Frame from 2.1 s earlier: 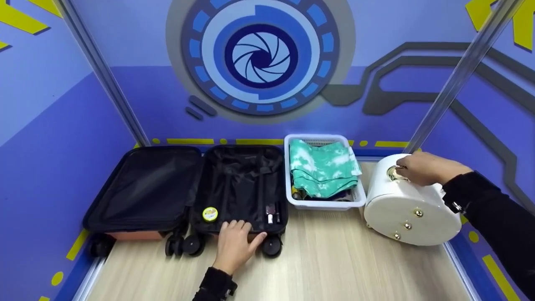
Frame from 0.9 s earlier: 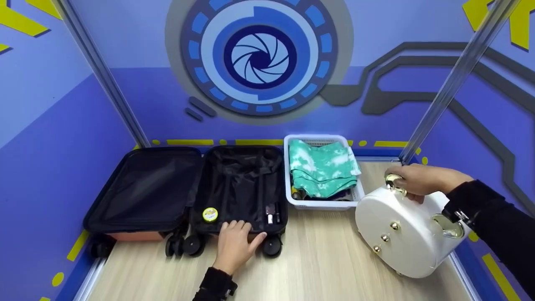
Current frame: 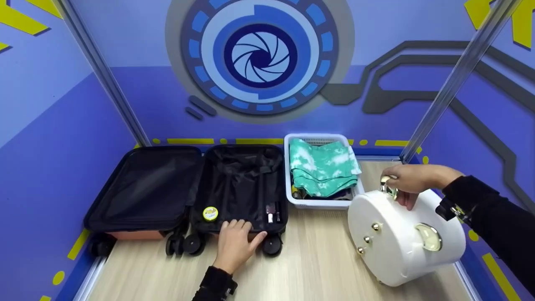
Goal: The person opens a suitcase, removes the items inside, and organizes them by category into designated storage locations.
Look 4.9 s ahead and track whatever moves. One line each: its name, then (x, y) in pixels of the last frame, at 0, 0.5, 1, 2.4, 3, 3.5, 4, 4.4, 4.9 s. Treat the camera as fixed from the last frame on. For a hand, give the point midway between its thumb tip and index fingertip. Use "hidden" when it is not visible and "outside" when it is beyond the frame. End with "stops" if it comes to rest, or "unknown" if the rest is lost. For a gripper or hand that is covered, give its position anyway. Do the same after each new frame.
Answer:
white cosmetic organizer with drawers: (405, 234) (392, 238) (378, 238) (374, 240) (376, 240) (377, 240) (376, 240) stops
left hand: (261, 234) (261, 234) (261, 234) (266, 229) (332, 234) (342, 228) (324, 230) (314, 229) (312, 229)
right hand: (385, 189) (374, 192) (361, 189) (359, 194) (363, 200) stops

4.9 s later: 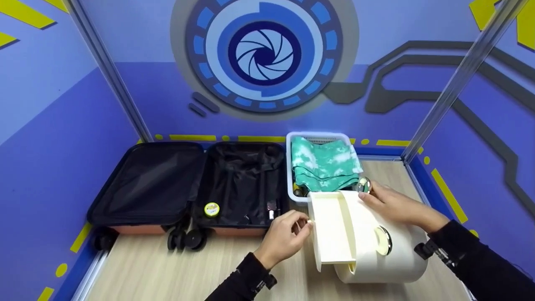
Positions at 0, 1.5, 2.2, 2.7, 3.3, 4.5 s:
black lipstick tube: (279, 210) hidden hidden (280, 182) (322, 190) (342, 229)
left hand: (313, 226) (278, 206) (283, 205) (286, 186) (321, 193) (333, 229)

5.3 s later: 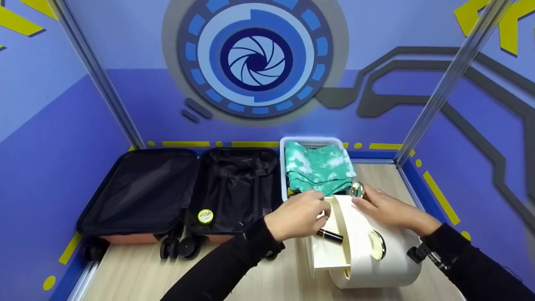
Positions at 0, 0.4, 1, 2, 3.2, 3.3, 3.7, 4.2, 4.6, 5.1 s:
left hand: (329, 220) (304, 219) (302, 234) (337, 232) (333, 244) (334, 244) (331, 244) (314, 243) (304, 243) (301, 242)

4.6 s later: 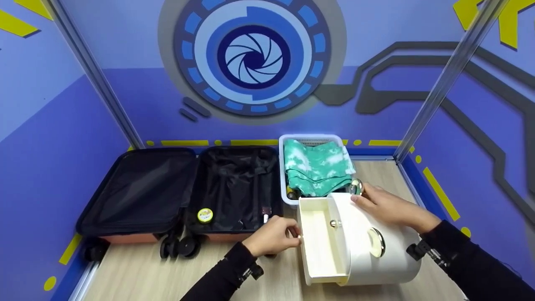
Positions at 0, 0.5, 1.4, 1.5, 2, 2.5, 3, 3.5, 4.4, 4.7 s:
dark red nail polish bottle with white cap: (266, 213) (266, 213) (266, 213) (266, 213) (266, 213) (265, 218) (263, 221) (263, 222) (307, 195) (322, 211)
left hand: (303, 241) (300, 240) (281, 205) (279, 205) (270, 213) (272, 213) (271, 215) (273, 218) (310, 203) (324, 218)

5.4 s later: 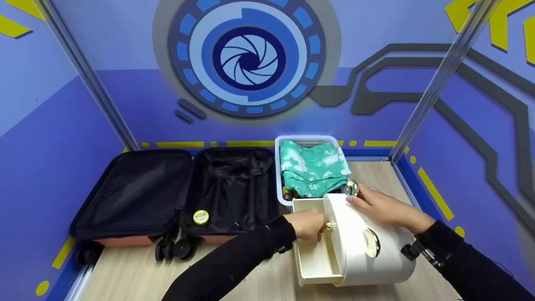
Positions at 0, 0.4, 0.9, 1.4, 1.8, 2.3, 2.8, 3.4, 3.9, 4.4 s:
left hand: (317, 238) (322, 237) (316, 225) (292, 217) (294, 244) (297, 245) (310, 245) (327, 244) stops

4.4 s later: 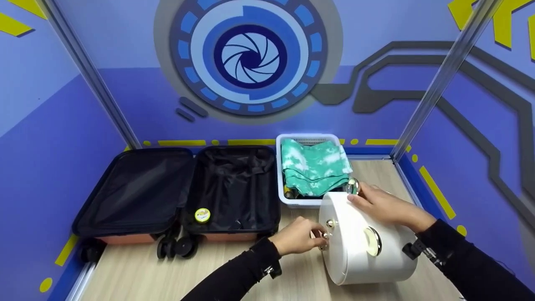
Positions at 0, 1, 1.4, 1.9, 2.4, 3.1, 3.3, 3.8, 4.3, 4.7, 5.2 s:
left hand: (330, 242) (324, 251) (323, 252) (324, 252) (322, 252) (304, 252) (298, 251) (291, 252) (285, 242) (259, 206) (227, 202)

